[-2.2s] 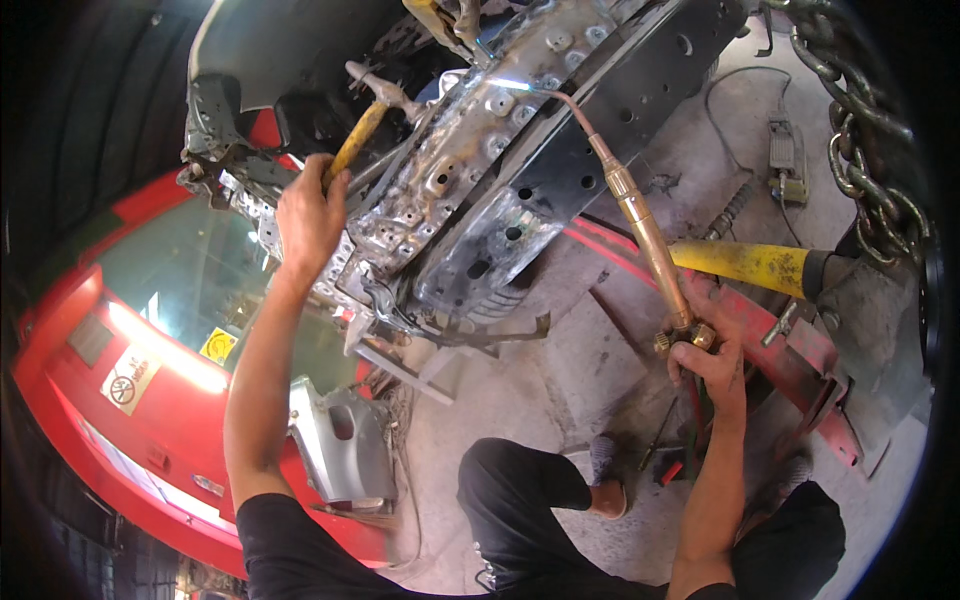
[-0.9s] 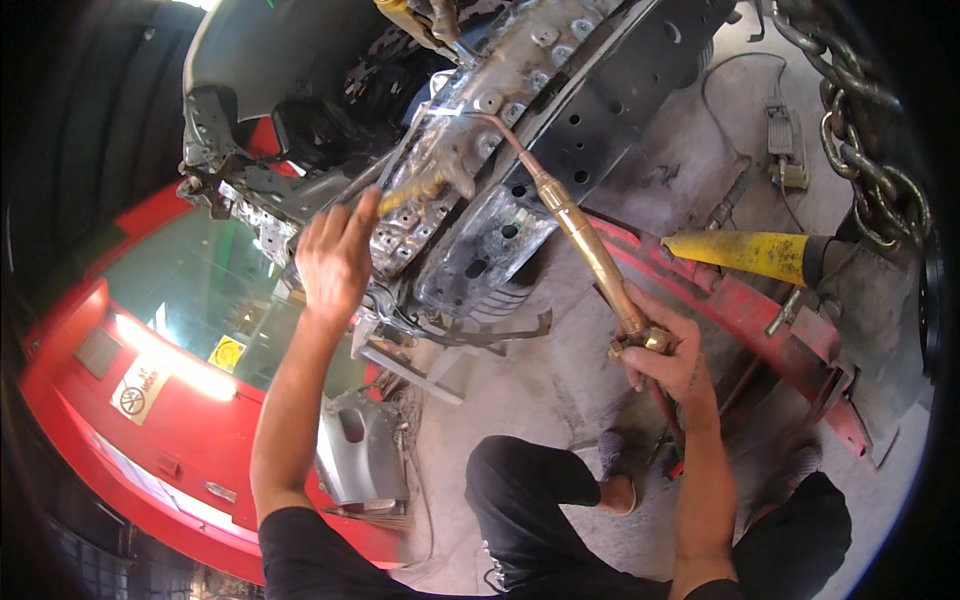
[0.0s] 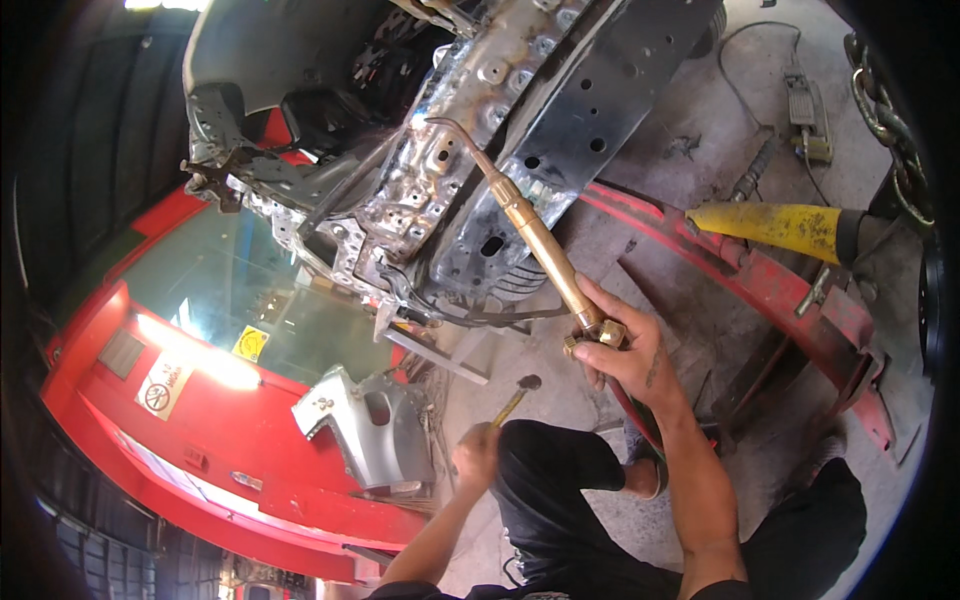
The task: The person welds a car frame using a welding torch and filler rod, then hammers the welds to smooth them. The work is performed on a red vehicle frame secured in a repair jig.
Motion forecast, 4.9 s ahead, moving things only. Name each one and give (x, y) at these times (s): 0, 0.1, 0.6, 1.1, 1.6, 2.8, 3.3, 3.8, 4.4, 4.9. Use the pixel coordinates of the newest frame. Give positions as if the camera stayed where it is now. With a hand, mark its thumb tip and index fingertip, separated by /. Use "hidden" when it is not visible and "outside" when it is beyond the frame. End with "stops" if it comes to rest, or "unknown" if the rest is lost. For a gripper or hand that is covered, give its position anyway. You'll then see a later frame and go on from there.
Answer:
brass welding torch: (540, 243) (543, 244) (536, 238) (537, 239) (537, 237) (567, 224) (616, 205) (633, 203) (556, 238) (535, 243)
yellow-handled hammer: (510, 406) (517, 407) (514, 400) (514, 399) (512, 399) (429, 244) (417, 167) (422, 169) (439, 251) (461, 310)
left hand: (494, 429)/(489, 427) (501, 429)/(495, 427) (501, 422)/(495, 419) (502, 422)/(495, 421) (501, 422)/(495, 417) (414, 283)/(403, 257) (401, 204)/(390, 183) (403, 207)/(395, 180) (415, 279)/(406, 259) (441, 337)/(426, 328)
right hand: (577, 352)/(576, 280) (578, 352)/(578, 281) (571, 348)/(572, 276) (572, 350)/(572, 276) (574, 348)/(573, 277) (606, 345)/(605, 271) (646, 327)/(648, 254) (658, 325)/(662, 248) (601, 351)/(598, 281) (575, 351)/(573, 281)

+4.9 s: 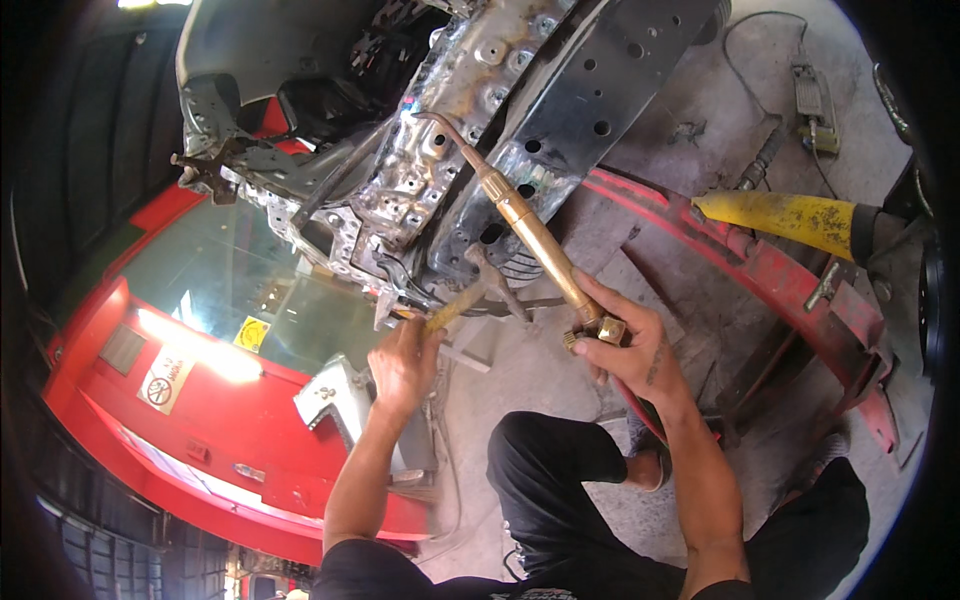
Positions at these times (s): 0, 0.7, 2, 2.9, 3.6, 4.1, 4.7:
brass welding torch: (534, 235) (529, 243) (527, 241) (545, 236) (550, 229) (548, 225) (569, 211)
yellow-handled hammer: (458, 304) (499, 387) (505, 394) (407, 272) (438, 237) (428, 230) (409, 188)
left hand: (438, 333)/(422, 324) (493, 407)/(480, 406) (502, 417)/(493, 416) (428, 295)/(415, 294) (418, 272)/(410, 247) (414, 261)/(405, 241) (395, 225)/(386, 201)
right hand: (576, 349)/(574, 276) (572, 353)/(568, 279) (571, 355)/(567, 280) (592, 354)/(585, 280) (599, 351)/(594, 277) (592, 348)/(591, 274) (617, 347)/(614, 268)

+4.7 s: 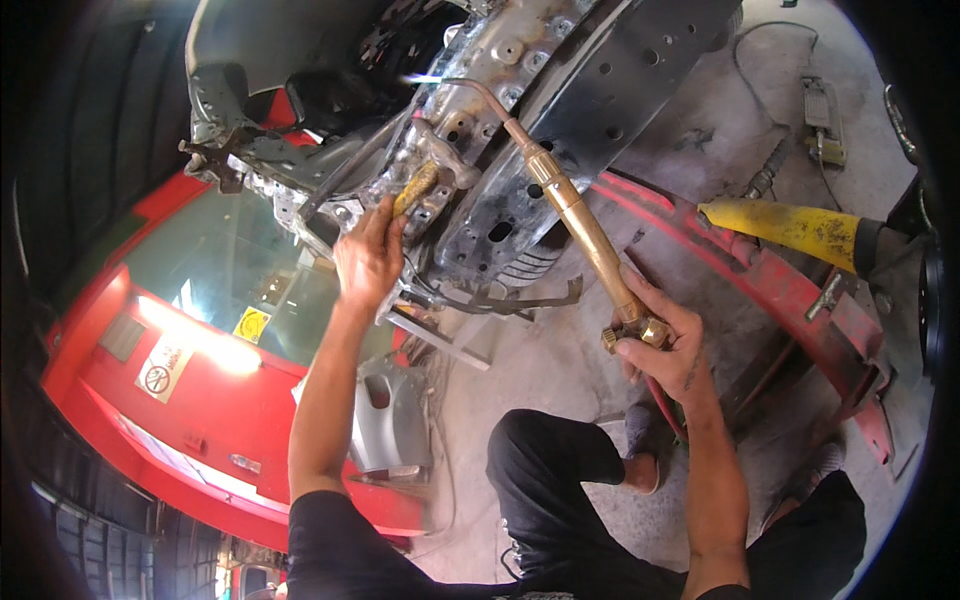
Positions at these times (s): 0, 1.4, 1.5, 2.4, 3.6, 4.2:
brass welding torch: (576, 214) (557, 230) (551, 235) (520, 245) stops
yellow-handled hammer: (417, 186) (414, 200) (414, 202) (458, 303) (427, 249) (424, 232)
left hand: (402, 223)/(394, 198) (403, 235)/(396, 213) (400, 231)/(390, 214) (445, 328)/(428, 317) (418, 277)/(402, 272) (414, 258)/(398, 254)
right hand: (619, 350)/(618, 272) (607, 359)/(602, 284) (602, 359)/(597, 286) (565, 359)/(562, 290) stops

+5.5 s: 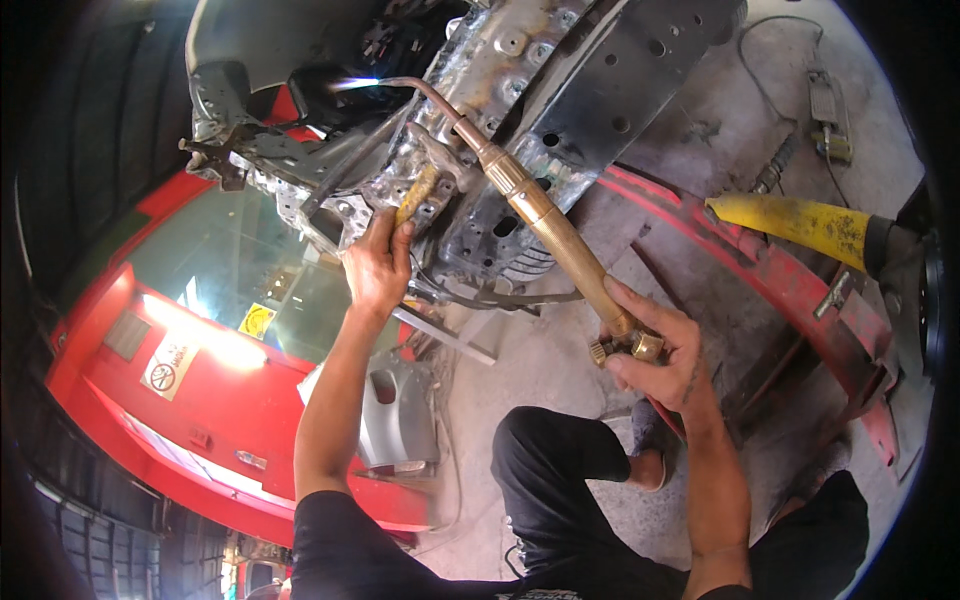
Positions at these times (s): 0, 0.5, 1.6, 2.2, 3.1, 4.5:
brass welding torch: (546, 222) (552, 226) (612, 177) (646, 156) (657, 260) (648, 314)
yellow-handled hammer: (417, 190) (410, 199) (523, 381) (531, 377) (529, 395) (536, 406)
left hand: (407, 223)/(396, 212) (406, 228)/(394, 215) (514, 401)/(503, 403) (519, 396)/(507, 400) (521, 410)/(510, 416) (531, 418)/(518, 423)
right hand: (614, 370)/(603, 285) (611, 367)/(604, 284) (625, 320)/(640, 238) (646, 304)/(664, 220) (611, 386)/(652, 322) (664, 500)/(695, 409)

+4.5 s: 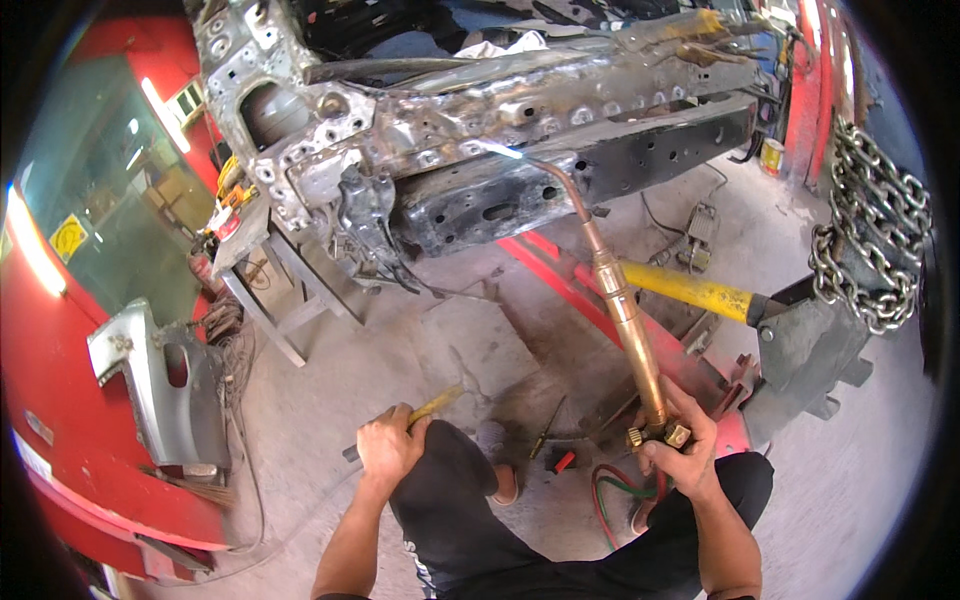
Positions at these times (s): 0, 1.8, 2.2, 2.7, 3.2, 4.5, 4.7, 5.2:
brass welding torch: (624, 315) (508, 253) (508, 247) (514, 245) (511, 244) (538, 242) stops
yellow-handled hammer: (432, 405) (458, 396) (458, 389) (455, 391) (456, 392) (388, 157) (389, 157) (400, 155)
left hand: (426, 418)/(409, 423) (404, 416)/(387, 419) (404, 412)/(386, 413) (402, 412)/(385, 413) (406, 415)/(385, 412) (382, 184)/(367, 180) (386, 174)/(369, 172) (404, 170)/(381, 166)
right hand: (644, 454)/(653, 386) (513, 372)/(523, 308) (512, 370)/(523, 302) (514, 367)/(526, 301) (513, 368)/(523, 302) (541, 383)/(556, 315) (545, 384)/(559, 316) (550, 386)/(565, 316)

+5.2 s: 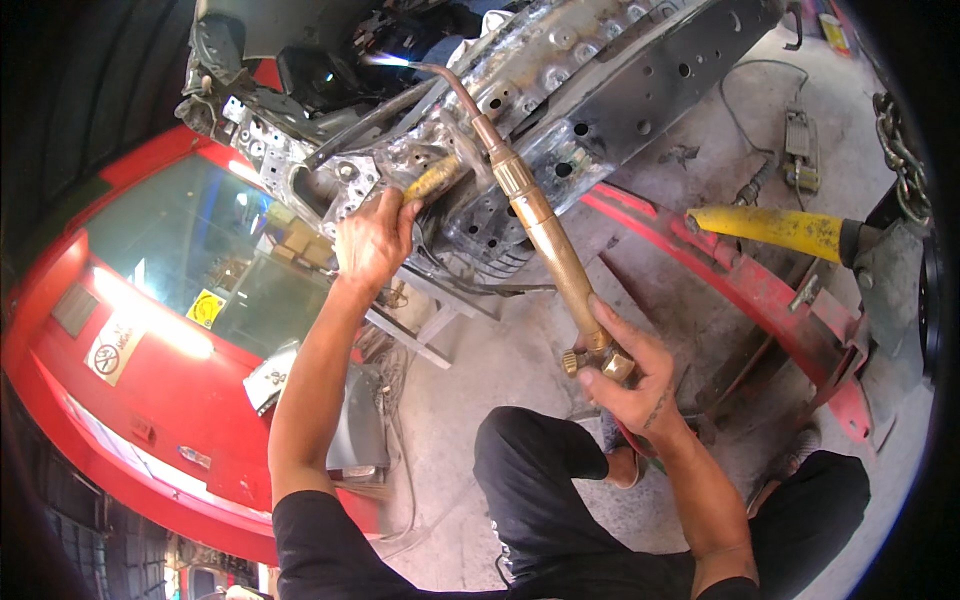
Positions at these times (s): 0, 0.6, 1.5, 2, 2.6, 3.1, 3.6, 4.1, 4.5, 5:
brass welding torch: (543, 226) (551, 223) (560, 220) (590, 225) (719, 310) (701, 336) (695, 312) (722, 305) (737, 276) (520, 106)
yellow-handled hammer: (434, 178) (428, 172) (433, 166) (546, 250) (662, 387) (638, 384) (631, 381) stops
thin filler rod: hidden hidden hidden hidden hidden hidden hidden hidden (634, 353) (524, 343)
left hand: (417, 202)/(397, 207) (410, 198)/(392, 202) (419, 189)/(399, 194) (532, 273)/(505, 276) (667, 405)/(663, 405) (667, 400)/(667, 390) (698, 404)/(691, 403) (658, 376)/(660, 368) (636, 377)/(645, 374) (508, 385)/(511, 368)
right hand: (582, 380)/(587, 304) (589, 377)/(594, 300) (595, 376)/(601, 297) (620, 382)/(630, 303) (731, 429)/(749, 310) (732, 461)/(741, 374) (723, 432)/(736, 353) (734, 416)/(753, 348) (750, 423)/(771, 326) (576, 275)/(585, 161)

